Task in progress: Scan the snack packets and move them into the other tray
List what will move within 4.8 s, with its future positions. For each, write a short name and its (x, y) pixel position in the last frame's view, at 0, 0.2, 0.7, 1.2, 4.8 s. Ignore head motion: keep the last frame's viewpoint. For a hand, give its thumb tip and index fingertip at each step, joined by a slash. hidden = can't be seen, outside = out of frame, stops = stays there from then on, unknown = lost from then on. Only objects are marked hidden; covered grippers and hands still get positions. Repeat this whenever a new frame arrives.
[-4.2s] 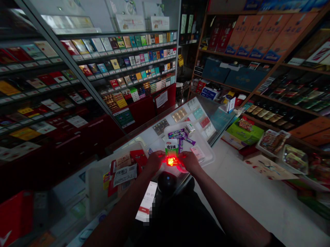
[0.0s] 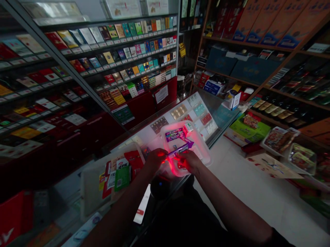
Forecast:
purple candy stick: (179, 150) (176, 154) (172, 162) (170, 163) (116, 179)
white snack packet: hidden (194, 153) (194, 153) (194, 153) (189, 146)
left hand: (167, 156)/(168, 155) (162, 160)/(164, 158) (158, 165)/(161, 162) (154, 166)/(155, 163) (185, 149)/(187, 146)
right hand: (177, 154)/(180, 154) (177, 156)/(179, 157) (183, 161)/(184, 162) (179, 163)/(181, 164) (195, 146)/(193, 143)

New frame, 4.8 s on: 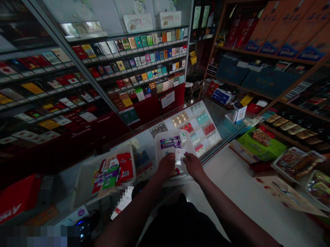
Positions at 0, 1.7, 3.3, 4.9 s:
white snack packet: (179, 156) (152, 164) (107, 169) (109, 167)
pale teal gum pack: hidden hidden (156, 174) (172, 162)
left hand: (173, 159)/(176, 157) (142, 171)/(143, 167) (97, 180)/(98, 175) (175, 169)/(174, 165)
right hand: (184, 158)/(183, 155) (151, 173)/(154, 167) (104, 182)/(104, 183) (176, 160)/(176, 159)

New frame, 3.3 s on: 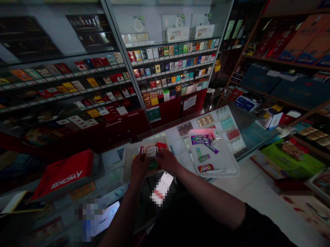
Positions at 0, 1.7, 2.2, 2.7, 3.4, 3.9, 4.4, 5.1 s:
pale teal gum pack: (204, 158) (208, 155) (206, 146) (198, 148) (192, 158) (193, 160) (182, 153) (161, 148)
left hand: (148, 157)/(147, 155) (212, 161)/(209, 158) (201, 149)/(199, 147) (190, 151)/(191, 148) (185, 157)/(187, 156) (186, 158)/(189, 157) (176, 154)/(177, 151) (156, 149)/(156, 146)
right hand: (158, 159)/(157, 160) (210, 154)/(209, 154) (213, 147)/(211, 144) (206, 149)/(203, 146) (201, 160)/(199, 161) (202, 160)/(201, 161) (190, 154)/(188, 154) (164, 153)/(165, 154)

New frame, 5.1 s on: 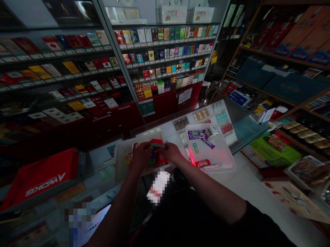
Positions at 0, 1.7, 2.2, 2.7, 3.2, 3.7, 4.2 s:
pale teal gum pack: (157, 145) (146, 155) stops
green gum pack: (195, 148) (195, 148) (198, 148) (200, 148) (195, 151) (187, 159) (186, 159)
left hand: (151, 147)/(152, 144) (206, 150)/(206, 149) unknown

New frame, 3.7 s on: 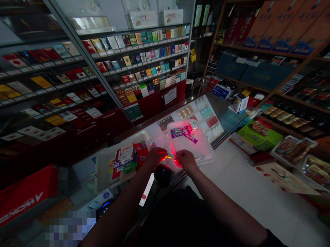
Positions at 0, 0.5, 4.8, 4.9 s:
green gum pack: (170, 157) (170, 157) (142, 147) (142, 147)
left hand: (167, 154)/(167, 153) (164, 157)/(165, 155) (186, 153)/(185, 151) (183, 150)/(182, 148)
right hand: (176, 156)/(177, 155) (177, 157)/(176, 156) (193, 148)/(192, 147) (194, 146)/(192, 145)

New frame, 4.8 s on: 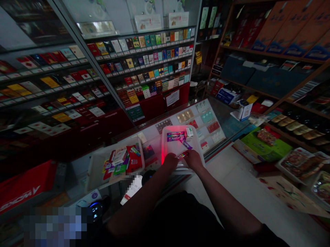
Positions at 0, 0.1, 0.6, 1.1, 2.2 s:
red candy pack: (182, 156) (180, 154) (170, 150) (162, 156) (159, 165)
left hand: (178, 161)/(178, 158) (175, 157)/(175, 154) (162, 155)/(164, 148) (152, 156)/(155, 153) (149, 164)/(154, 161)
right hand: (186, 155)/(186, 154) (186, 154)/(185, 153) (177, 151)/(177, 149) (168, 155)/(169, 157) (167, 166)/(169, 167)

